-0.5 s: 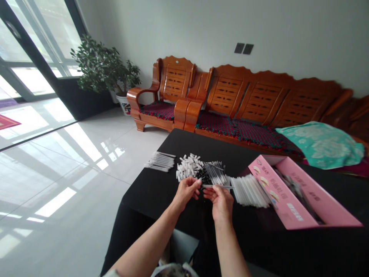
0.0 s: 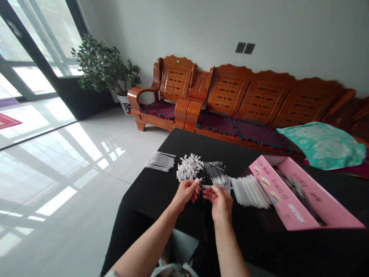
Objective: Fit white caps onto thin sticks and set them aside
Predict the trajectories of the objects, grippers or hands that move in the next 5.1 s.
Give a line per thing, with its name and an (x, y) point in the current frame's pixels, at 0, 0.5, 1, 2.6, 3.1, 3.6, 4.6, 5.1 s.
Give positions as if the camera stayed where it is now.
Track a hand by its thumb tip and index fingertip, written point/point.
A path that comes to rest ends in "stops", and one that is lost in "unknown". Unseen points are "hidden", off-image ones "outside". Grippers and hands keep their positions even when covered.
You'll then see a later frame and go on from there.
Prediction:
translucent white pen barrel: (217, 187) (216, 187) (215, 188) (197, 189) (195, 189) (194, 187) (157, 158) (159, 159)
small white cap: hidden hidden hidden (182, 173) (185, 178) (188, 178) hidden hidden
left hand: (202, 181)/(200, 189) (202, 182)/(200, 191) (203, 186)/(199, 193) (182, 174)/(182, 174) (187, 176)/(187, 176) (189, 175)/(189, 175) (154, 152)/(155, 153) (152, 156)/(151, 153)
right hand: (213, 186)/(214, 186) (212, 186)/(214, 186) (211, 187)/(213, 188) (202, 192)/(200, 196) unknown

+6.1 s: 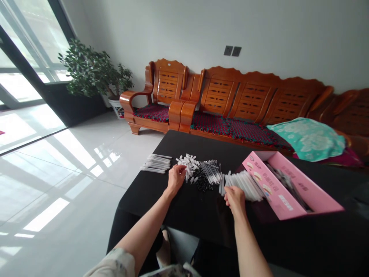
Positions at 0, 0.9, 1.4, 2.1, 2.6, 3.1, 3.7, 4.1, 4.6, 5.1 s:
translucent white pen barrel: (228, 182) (228, 190) stops
left hand: (186, 170)/(188, 168) (211, 181)/(211, 185) (214, 181)/(212, 182) (205, 168)/(200, 167) (205, 169)/(201, 166) (203, 164)/(204, 163) (207, 168)/(212, 166) (206, 165)/(205, 166) (207, 169)/(204, 168) (205, 169)/(203, 167)

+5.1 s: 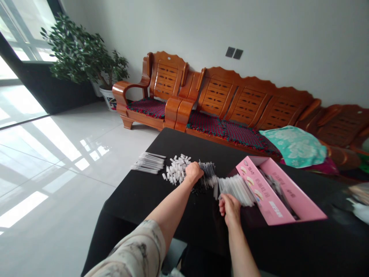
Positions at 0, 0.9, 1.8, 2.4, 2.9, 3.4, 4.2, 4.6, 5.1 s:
translucent white pen barrel: (220, 195) (210, 179) (204, 183) (210, 176) (205, 182) (190, 184) (204, 191) (210, 191) (211, 191)
thin pen refill: hidden (189, 171) (184, 178) (188, 182) (189, 186) hidden hidden hidden hidden
left hand: (199, 171)/(197, 169) (191, 169)/(188, 170) (180, 173)/(177, 173) (185, 185)/(186, 188) (186, 189)/(187, 191) (180, 172)/(187, 178) (194, 191)/(195, 188) (188, 183)/(187, 183) (196, 178)/(195, 180)
right hand: (221, 193)/(222, 198) (209, 185)/(209, 181) (199, 181)/(201, 181) (203, 178)/(204, 177) (197, 184)/(200, 183) (181, 189)/(181, 188) (201, 191)/(203, 190) (205, 193)/(205, 191) (206, 193)/(207, 191)

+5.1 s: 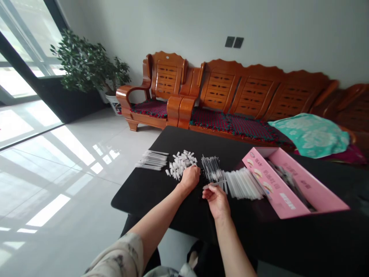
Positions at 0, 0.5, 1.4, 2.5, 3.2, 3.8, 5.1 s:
translucent white pen barrel: (215, 185) (214, 185) (209, 181) (207, 173) stops
right hand: (210, 187)/(210, 185) (209, 188)/(210, 186) (205, 181)/(205, 179) (202, 174)/(203, 172) stops

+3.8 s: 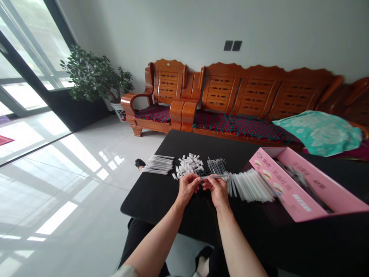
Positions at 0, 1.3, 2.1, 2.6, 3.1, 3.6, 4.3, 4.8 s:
translucent white pen barrel: (214, 177) (214, 176) (214, 177) (214, 177) (215, 177) (215, 177) (224, 176) (217, 176)
left hand: (202, 178)/(200, 180) (202, 179)/(200, 180) (201, 179)/(200, 184) (202, 179)/(201, 184) (205, 184)/(203, 186) (203, 183)/(202, 186) (188, 174)/(189, 175) (191, 173)/(196, 170)
right hand: (209, 177)/(210, 176) (209, 177)/(210, 176) (209, 177)/(210, 177) (209, 177)/(210, 177) (211, 178)/(211, 181) (210, 178)/(210, 181) (224, 178)/(221, 171) (222, 176)/(218, 173)

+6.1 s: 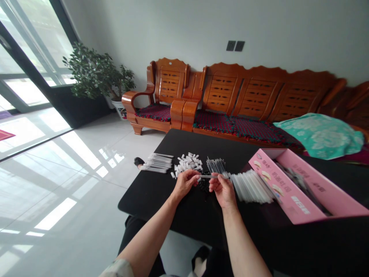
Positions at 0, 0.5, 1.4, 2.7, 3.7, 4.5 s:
translucent white pen barrel: (210, 177) (214, 178) (153, 161) hidden hidden hidden
small white cap: (199, 176) (207, 180) hidden hidden hidden hidden
translucent white pen barrel: hidden hidden hidden hidden (230, 180) (213, 177)
thin pen refill: hidden hidden hidden hidden (198, 167) (187, 171)
left hand: (200, 176)/(201, 176) (208, 180)/(208, 181) (146, 157)/(148, 158) (211, 166)/(207, 164) (201, 165)/(199, 172) (185, 166)/(183, 168)
right hand: (219, 176)/(214, 174) (217, 174)/(215, 177) (224, 176)/(218, 172) (230, 176)/(225, 173) (232, 186)/(232, 188) (209, 177)/(210, 175)

